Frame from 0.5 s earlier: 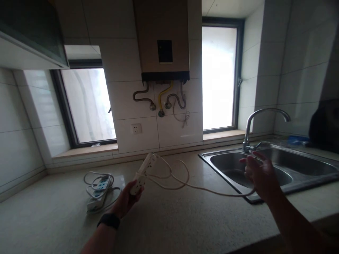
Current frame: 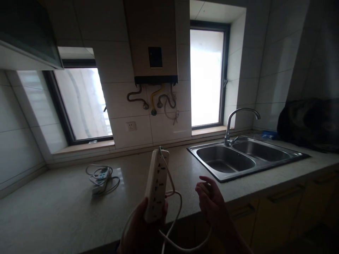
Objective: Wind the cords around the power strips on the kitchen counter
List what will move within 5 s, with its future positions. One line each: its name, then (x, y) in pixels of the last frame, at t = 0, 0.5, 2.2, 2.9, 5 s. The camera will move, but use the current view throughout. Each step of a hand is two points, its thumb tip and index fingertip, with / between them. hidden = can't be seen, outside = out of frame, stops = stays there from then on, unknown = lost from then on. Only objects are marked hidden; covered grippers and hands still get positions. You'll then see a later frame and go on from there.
white power strip with cord: (157, 186) (180, 246) (181, 223) (167, 251) outside
right hand: (197, 186)/(199, 178) (216, 188)/(211, 175) (187, 231)/(193, 226) outside/(171, 252) unknown

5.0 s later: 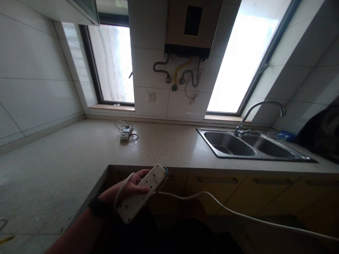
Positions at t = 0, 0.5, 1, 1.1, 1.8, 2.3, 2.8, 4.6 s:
white power strip with cord: (142, 193) (144, 207) (158, 234) (162, 246) (159, 187) (178, 243) (165, 198) (181, 188)
left hand: (149, 190)/(154, 173) (141, 219)/(158, 195) (159, 238)/(177, 219) outside/(174, 236) (162, 179)/(164, 175) outside/(187, 228) (165, 200)/(175, 184) (185, 179)/(188, 176)

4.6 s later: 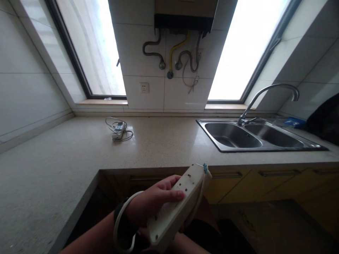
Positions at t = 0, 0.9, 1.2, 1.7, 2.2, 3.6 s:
white power strip with cord: (179, 206) (197, 226) (194, 213) (214, 217) (174, 175) (110, 122)
left hand: (184, 195)/(188, 185) outside/(199, 203) (193, 238)/(196, 203) outside/(220, 211) (169, 184)/(179, 152) (104, 137)/(99, 134)

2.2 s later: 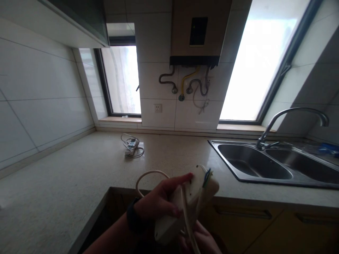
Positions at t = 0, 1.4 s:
white power strip with cord: (185, 205) (125, 139)
left hand: (182, 217)/(191, 179) (117, 153)/(114, 150)
right hand: (186, 223)/(180, 208) (124, 135)/(129, 130)

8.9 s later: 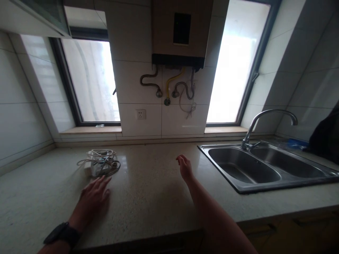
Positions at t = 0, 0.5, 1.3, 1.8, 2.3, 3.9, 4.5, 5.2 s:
left hand: (108, 191)/(111, 179) (151, 182)/(153, 169) (158, 181)/(160, 170) (163, 193)/(166, 180) (164, 190)/(168, 180) unknown
right hand: (180, 158)/(177, 162) (166, 162)/(165, 165) (157, 175)/(151, 161) (159, 182)/(151, 175) (159, 183)/(153, 177) (135, 208)/(129, 189) unknown

